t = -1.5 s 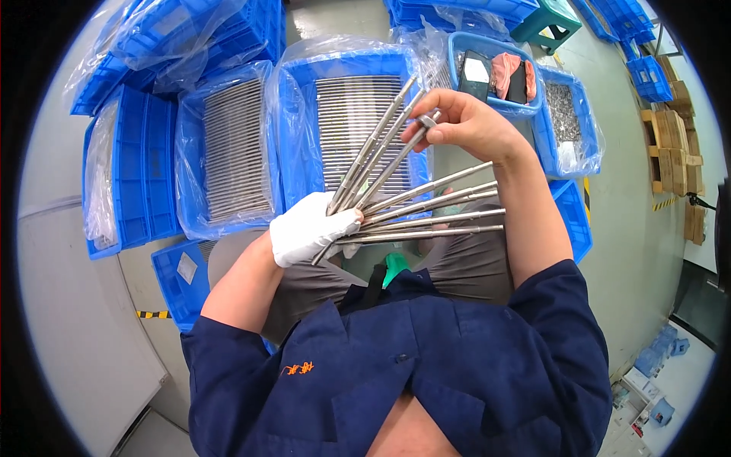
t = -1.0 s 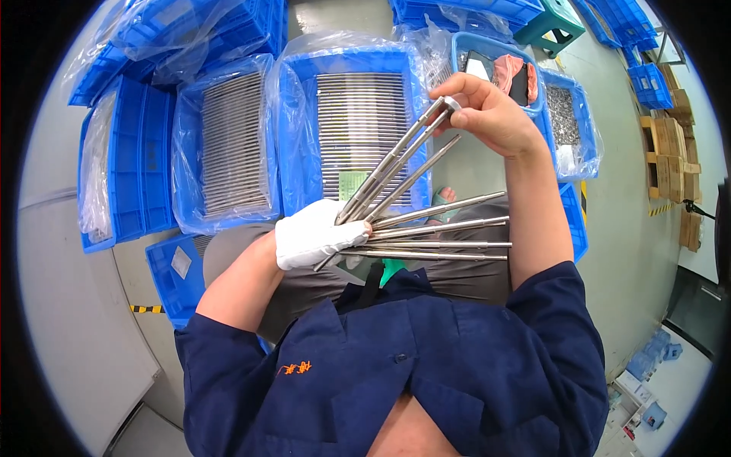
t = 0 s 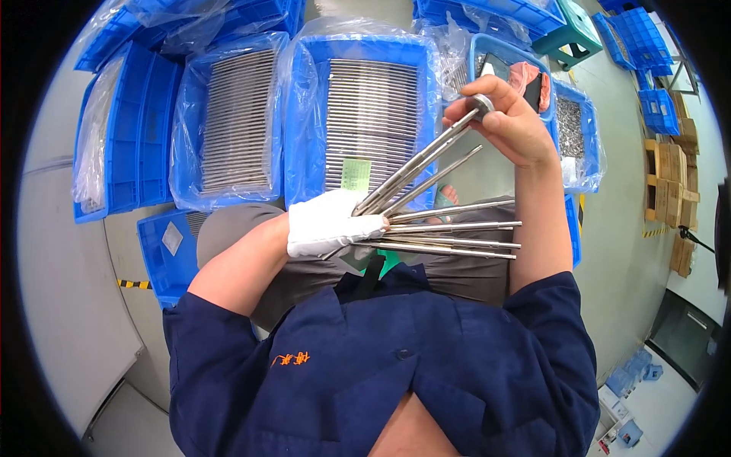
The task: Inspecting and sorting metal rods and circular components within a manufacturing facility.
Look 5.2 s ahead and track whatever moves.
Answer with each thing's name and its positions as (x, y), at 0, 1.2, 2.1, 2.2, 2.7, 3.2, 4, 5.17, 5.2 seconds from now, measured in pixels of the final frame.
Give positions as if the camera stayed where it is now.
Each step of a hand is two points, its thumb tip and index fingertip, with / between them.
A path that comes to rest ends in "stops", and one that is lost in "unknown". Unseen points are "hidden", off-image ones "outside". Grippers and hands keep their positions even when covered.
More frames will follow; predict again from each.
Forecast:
round metal ring gauge: (481, 105) hidden (512, 84) (511, 86) (507, 93) (509, 90) (512, 84) (452, 97) (446, 98)
bunch of steel rods: (417, 206) (367, 142) (376, 154) (376, 156) (378, 160) hidden hidden hidden hidden
green paper note: (356, 175) (356, 175) (356, 175) (356, 175) (356, 175) (356, 175) (361, 157) (328, 95) (328, 95)
left hand: (388, 229)/(373, 236) (325, 135)/(325, 133) (366, 161)/(372, 139) (367, 163)/(373, 143) (366, 164)/(373, 146) (318, 142)/(315, 151) (358, 159)/(351, 156) (206, 155)/(200, 137) (199, 160)/(190, 141)
right hand: (483, 124)/(464, 92) (557, 79)/(543, 59) (525, 79)/(506, 51) (529, 80)/(507, 52) (522, 72)/(497, 48) (536, 74)/(496, 44) (525, 88)/(494, 61) (453, 110)/(444, 81) (445, 112)/(438, 85)

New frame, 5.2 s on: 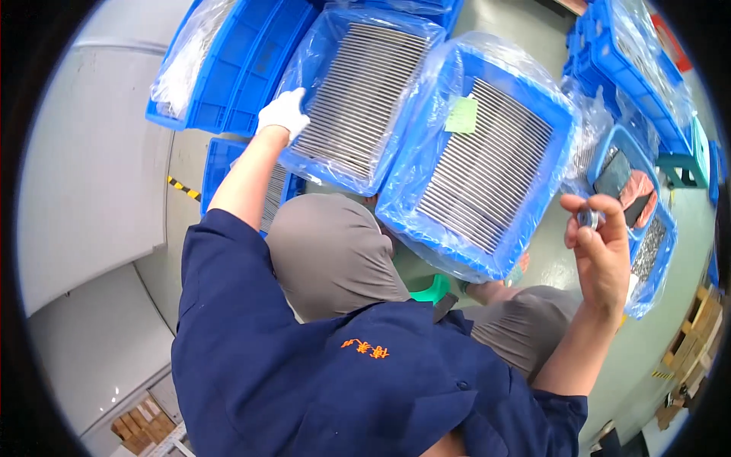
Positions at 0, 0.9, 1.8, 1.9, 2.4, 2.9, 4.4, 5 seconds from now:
round metal ring gauge: (588, 218) (557, 200) (558, 203) (562, 202) hidden hidden (624, 212) (624, 236)
bunch of steel rods: (338, 144) (347, 147) (340, 152) (334, 148) (336, 78) (457, 349) (530, 195) (525, 198)
left hand: (304, 115)/(301, 91) (317, 156)/(332, 130) (310, 142)/(310, 142) (301, 137)/(302, 138) (345, 124)/(346, 124) (459, 370)/(462, 363) (497, 234)/(490, 241) (477, 221)/(470, 222)
right hand: (582, 234)/(588, 198) (547, 212)/(550, 182) (547, 211)/(549, 186) (554, 207)/(553, 183) (515, 199)/(511, 187) (468, 343)/(447, 308) (614, 213)/(619, 180) (615, 254)/(623, 211)

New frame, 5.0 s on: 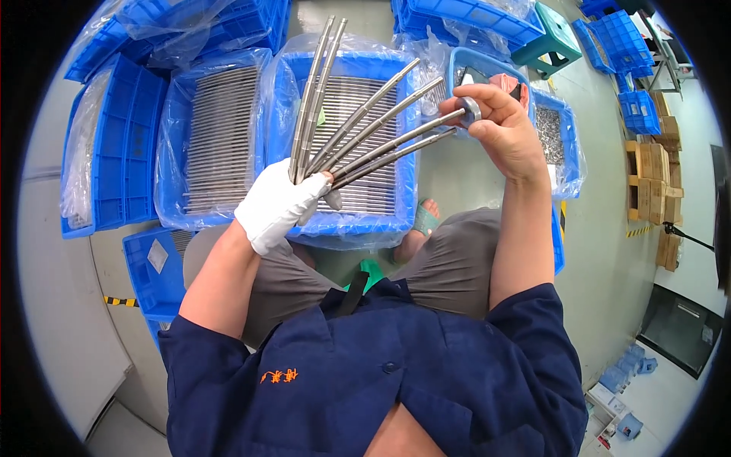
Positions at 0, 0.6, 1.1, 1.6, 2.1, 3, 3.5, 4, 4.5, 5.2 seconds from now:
round metal ring gauge: (468, 111) (479, 105) (445, 131) (440, 123) (451, 105) (464, 122) (474, 110) hidden hidden hidden
bunch of steel rods: (348, 131) (354, 135) (365, 144) (375, 149) (397, 198) (399, 208) (395, 194) (350, 190) (354, 199) (350, 200)
left hand: (329, 176)/(328, 183) (332, 182)/(329, 191) (341, 190)/(335, 198) (345, 195)/(338, 199) (355, 218)/(342, 235) (363, 233)/(357, 245) (359, 221)/(350, 229) (311, 191)/(314, 184) (336, 201)/(348, 178) (317, 168)/(302, 165)
right hand: (470, 129)/(455, 93) (466, 115)/(458, 87) (442, 145)/(428, 115) (442, 128)/(430, 106) (455, 113)/(436, 96) (467, 133)/(450, 106) (464, 116)/(451, 98) (491, 97)/(481, 69) (487, 103)/(475, 78) (470, 106)/(458, 79)

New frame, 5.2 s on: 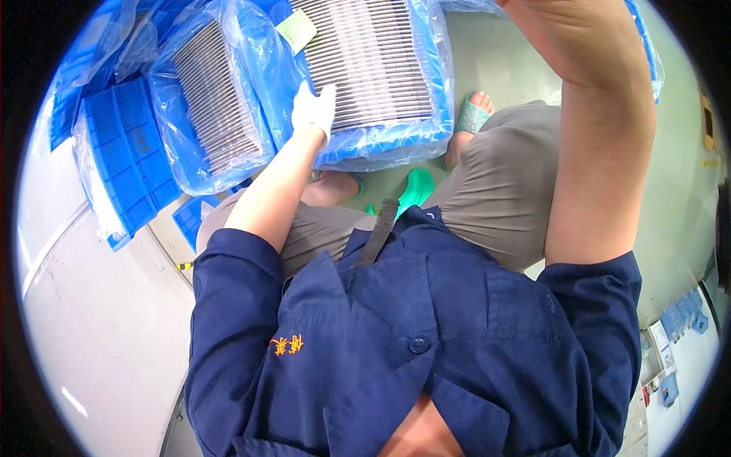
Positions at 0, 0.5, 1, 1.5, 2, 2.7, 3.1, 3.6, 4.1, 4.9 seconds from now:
round metal ring gauge: hidden outside outside outside (364, 2) (356, 16) (344, 18) (332, 20) (338, 39) hidden
bunch of steel rods: hidden hidden (237, 151) (237, 151) (238, 153) (235, 146) (239, 143) (229, 151) (162, 179) (378, 278)
left hand: (328, 85)/(314, 85) (273, 54)/(275, 41) (226, 167)/(211, 131) (223, 157)/(211, 152) (237, 168)/(229, 165) (215, 143)/(218, 123) (221, 146)/(224, 139) (216, 149)/(218, 145) (173, 186)/(170, 184) (399, 303)/(425, 264)
right hand: outside outside (368, 6)/outside (360, 11)/outside unknown

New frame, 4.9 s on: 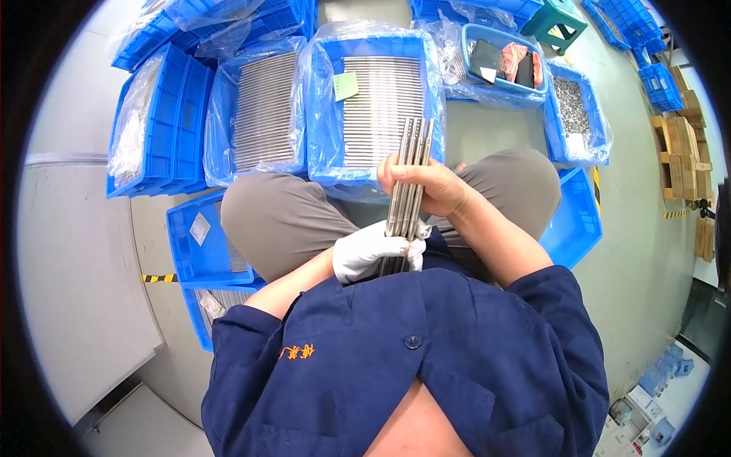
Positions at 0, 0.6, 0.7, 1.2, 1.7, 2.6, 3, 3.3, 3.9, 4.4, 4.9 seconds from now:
round metal ring gauge: hidden hidden hidden hidden (435, 29) (455, 33) (447, 41) (431, 57) (445, 43) (429, 56) (443, 49)
bunch of steel rods: (405, 197) (362, 64) (359, 60) (355, 65) (350, 53) (348, 56) (357, 60) (359, 63) (360, 65) (365, 69) (353, 69)
left hand: (410, 244)/(427, 232) (364, 97)/(363, 117) (364, 94)/(367, 112) (366, 101)/(367, 101) (357, 95)/(359, 107) (347, 101)/(348, 111) (352, 104)/(351, 115) (354, 105)/(353, 115) (353, 108)/(351, 112) (356, 115)/(353, 115) (346, 105)/(346, 118)
right hand: (396, 169)/(392, 180) (430, 49)/(421, 44) (421, 78)/(406, 61) (414, 91)/(397, 84) (438, 27)/(423, 16) (451, 43)/(438, 26) (448, 51)/(435, 32) (432, 69)/(420, 48) (448, 46)/(434, 37) (427, 64)/(417, 54) (441, 49)/(435, 46)

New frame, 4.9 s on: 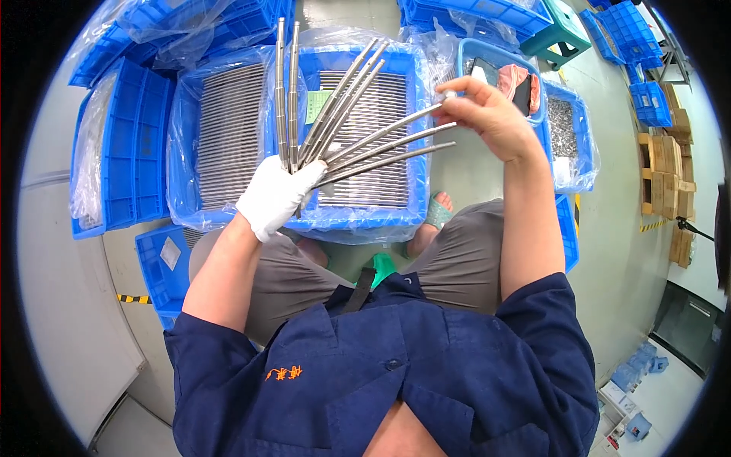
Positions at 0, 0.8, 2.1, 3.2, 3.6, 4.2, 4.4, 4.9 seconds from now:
round metal ring gauge: (449, 97) (436, 113) (426, 119) (433, 101) (421, 130) (431, 135) (431, 114) hidden
bunch of steel rods: (333, 129) (357, 157) (367, 169) (400, 221) (403, 227) (407, 235) (398, 234) (342, 166)
left hand: (323, 165)/(323, 178) (338, 190)/(334, 212) (354, 199)/(348, 221) (370, 248)/(369, 249) (373, 256)/(369, 260) (379, 265)/(377, 263) (367, 260)/(366, 258) (309, 181)/(312, 172)
right hand: (447, 100)/(437, 89) (433, 129)/(421, 108) (427, 134)/(412, 114) (432, 111)/(412, 95) (423, 152)/(403, 127) (433, 155)/(411, 127) (434, 137)/(407, 106) (524, 66)/(502, 51)

